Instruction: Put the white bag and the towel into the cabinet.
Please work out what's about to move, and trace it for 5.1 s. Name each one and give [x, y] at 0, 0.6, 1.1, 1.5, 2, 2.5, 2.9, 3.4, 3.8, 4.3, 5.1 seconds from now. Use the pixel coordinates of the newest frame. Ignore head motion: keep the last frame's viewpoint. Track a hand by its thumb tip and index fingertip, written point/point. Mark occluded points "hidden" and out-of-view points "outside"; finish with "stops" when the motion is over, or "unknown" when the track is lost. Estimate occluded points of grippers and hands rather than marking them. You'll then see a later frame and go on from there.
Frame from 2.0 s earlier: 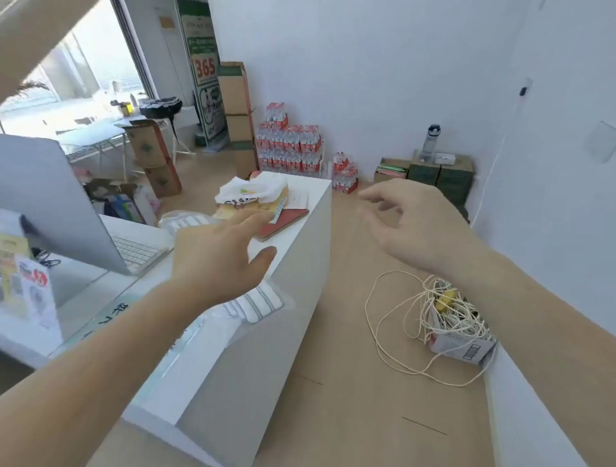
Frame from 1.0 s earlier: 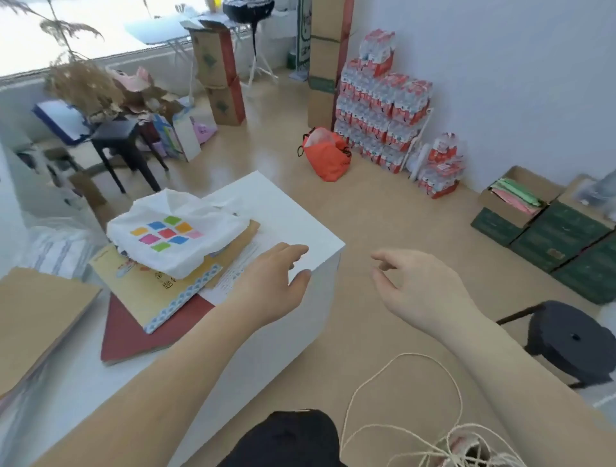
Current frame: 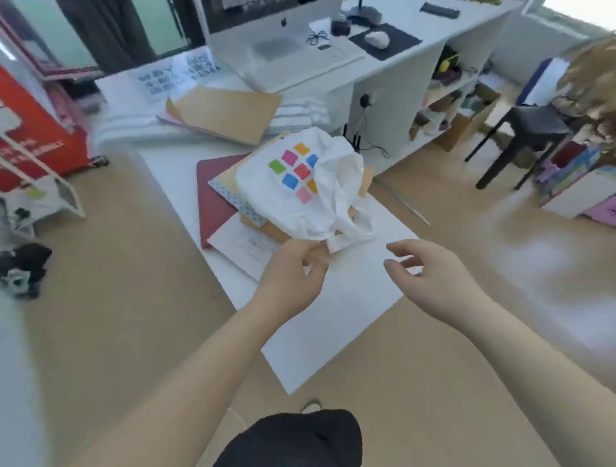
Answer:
white bag with colored squares: [303, 183] [312, 186] [321, 191] [339, 178] [307, 158] [258, 179] [241, 157] [311, 174] [319, 192] [307, 187] [293, 177]
yellow envelope with blue patterned edge: [236, 191] [236, 191] [240, 187] [243, 181] [225, 220] [221, 215] [218, 211] hidden hidden hidden [292, 276]
brown envelope with picture: [269, 231] [269, 231] [269, 231] [269, 231] [269, 231] [269, 231] [269, 231] [269, 231] [255, 200] [361, 188] [353, 185]
left hand: [323, 258]/[322, 244] [271, 204]/[253, 178] [312, 185]/[308, 186] [308, 180]/[301, 188] [314, 140]/[292, 154] [273, 175]/[267, 206] [263, 143]/[249, 165] [331, 161]/[325, 165] [344, 178]/[350, 210] [337, 179]/[330, 200] [315, 195]/[317, 208]
right hand: [387, 260]/[385, 248] [304, 154]/[311, 128] [314, 163]/[298, 158] [330, 157]/[296, 131] [242, 156]/[197, 160] [244, 164]/[211, 167] [238, 167]/[221, 166] [308, 160]/[287, 170] [311, 179]/[263, 182] [303, 173]/[271, 170] [280, 149]/[263, 150]

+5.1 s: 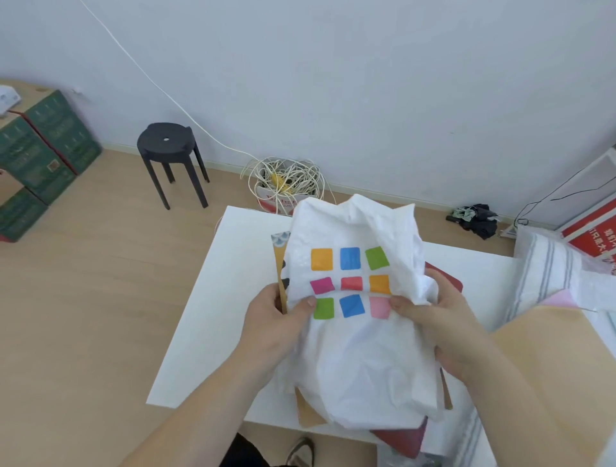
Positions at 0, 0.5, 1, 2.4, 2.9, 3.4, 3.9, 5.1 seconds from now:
white bag with colored squares: [358, 313] [336, 314] [397, 329] [315, 433] outside [266, 422] [267, 383] [249, 402]
yellow envelope with blue patterned edge: [280, 255] [276, 259] hidden [398, 321] outside outside hidden hidden
brown envelope with picture: [310, 409] [304, 403] [327, 377] [412, 348] outside outside [292, 366] hidden
white printed sheet: hidden hidden hidden [421, 354] outside hidden hidden hidden
dark red folder: [419, 385] [419, 385] [353, 353] [229, 440] outside outside [302, 426] [214, 382]
left hand: [311, 294]/[300, 290] [317, 304]/[301, 287] [378, 302]/[366, 281] [274, 424]/[286, 376] outside [244, 431]/[235, 420] [244, 397]/[231, 396] [234, 453]/[235, 436]
right hand: [390, 304]/[396, 282] [361, 312]/[379, 304] [416, 343]/[442, 345] outside/[370, 436] outside [287, 443]/[302, 436] [287, 392]/[310, 360] [255, 438]/[264, 424]

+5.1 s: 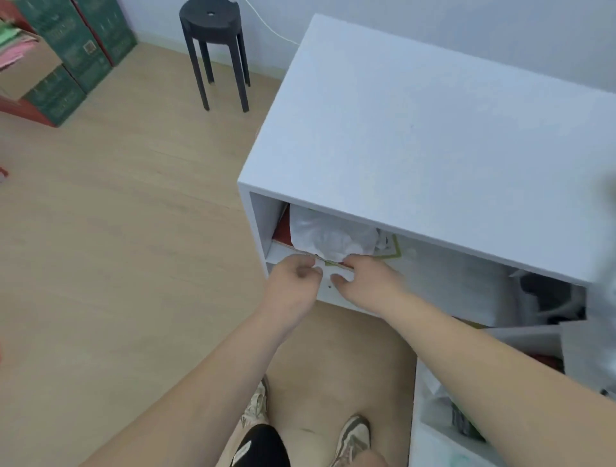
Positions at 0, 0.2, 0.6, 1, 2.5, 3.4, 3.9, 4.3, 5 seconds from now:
white bag with colored squares: [332, 234] [320, 233] stops
dark red folder: [283, 228] [295, 234] stops
brown paper folder with pink sheets: outside outside outside outside outside outside [497, 193] [413, 253] [357, 298]
striped towel in plastic wrap: outside outside outside outside outside outside [604, 249] [519, 363] [397, 294]
left hand: [321, 271]/[318, 262] [359, 253]/[368, 250] outside outside outside/[607, 17] outside outside/[537, 124] [397, 296]/[357, 270] [353, 262]/[341, 252]
right hand: [335, 273]/[341, 268] [372, 267]/[364, 279] outside outside outside outside outside/[599, 76] [518, 324]/[487, 240] [402, 285]/[425, 248]

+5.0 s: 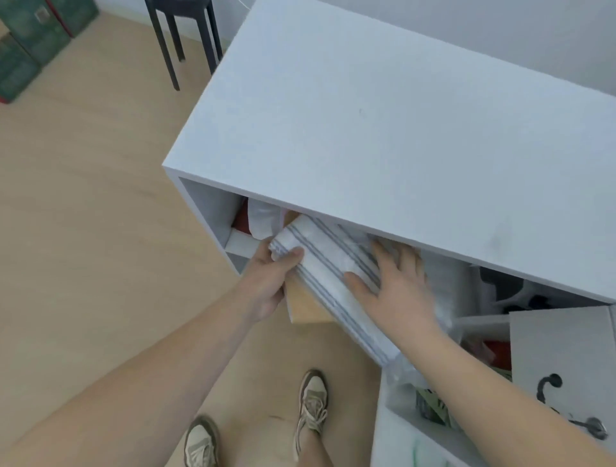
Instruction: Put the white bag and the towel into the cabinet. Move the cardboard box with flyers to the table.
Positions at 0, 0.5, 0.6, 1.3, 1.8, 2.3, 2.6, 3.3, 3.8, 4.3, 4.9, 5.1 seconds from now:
brown paper folder with pink sheets: [306, 289] [319, 238] [312, 231] [307, 225] [307, 225] hidden hidden hidden hidden hidden hidden hidden
striped towel in plastic wrap: [346, 284] [343, 227] [343, 227] [343, 227] [343, 227] hidden hidden hidden hidden hidden hidden hidden
left hand: [303, 253]/[293, 242] [293, 261]/[286, 253] [287, 267]/[283, 254] [212, 291]/[215, 273] outside outside outside outside outside outside outside outside
right hand: [348, 275]/[374, 239] [331, 273]/[333, 248] [315, 274]/[319, 244] [249, 281]/[261, 263] outside outside outside outside outside outside outside outside

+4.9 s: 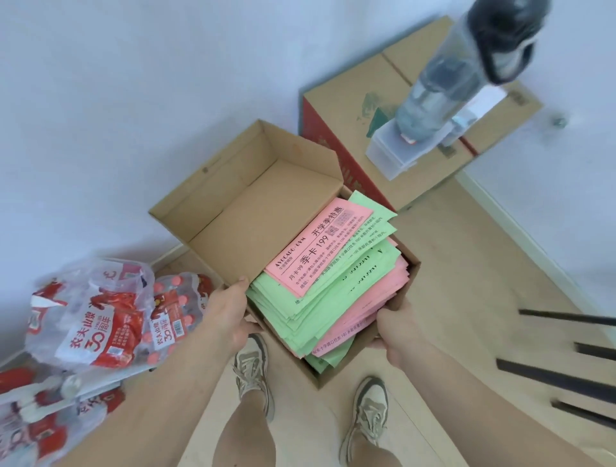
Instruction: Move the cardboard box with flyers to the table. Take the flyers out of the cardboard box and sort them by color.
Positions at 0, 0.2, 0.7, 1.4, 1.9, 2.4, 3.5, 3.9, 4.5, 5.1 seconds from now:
open cardboard box of flyers: [298, 255] [319, 295] hidden hidden hidden hidden hidden hidden hidden hidden
left hand: [247, 279]/[248, 290] [240, 343]/[253, 353] unknown
right hand: [384, 319]/[371, 293] [486, 421]/[455, 376] unknown

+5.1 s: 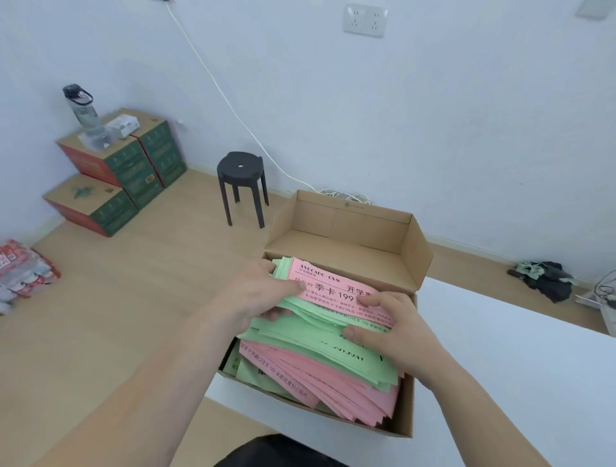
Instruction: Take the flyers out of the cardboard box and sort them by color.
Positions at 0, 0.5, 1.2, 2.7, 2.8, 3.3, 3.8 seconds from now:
small stack of pink flyers: [335, 293] [337, 298] [345, 313] [354, 281] [352, 291] [340, 306] [510, 315]
left hand: [306, 287]/[293, 275] [296, 279]/[290, 265] [295, 296]/[297, 276] [301, 281]/[306, 263] [303, 299]/[306, 283] [316, 306]/[328, 298] [470, 297]/[486, 297]
right hand: [342, 333]/[356, 302] [353, 327]/[367, 298] [349, 324]/[360, 278] [404, 297]/[403, 278] [400, 305]/[398, 288] [400, 273]/[388, 298] [545, 348]/[530, 342]

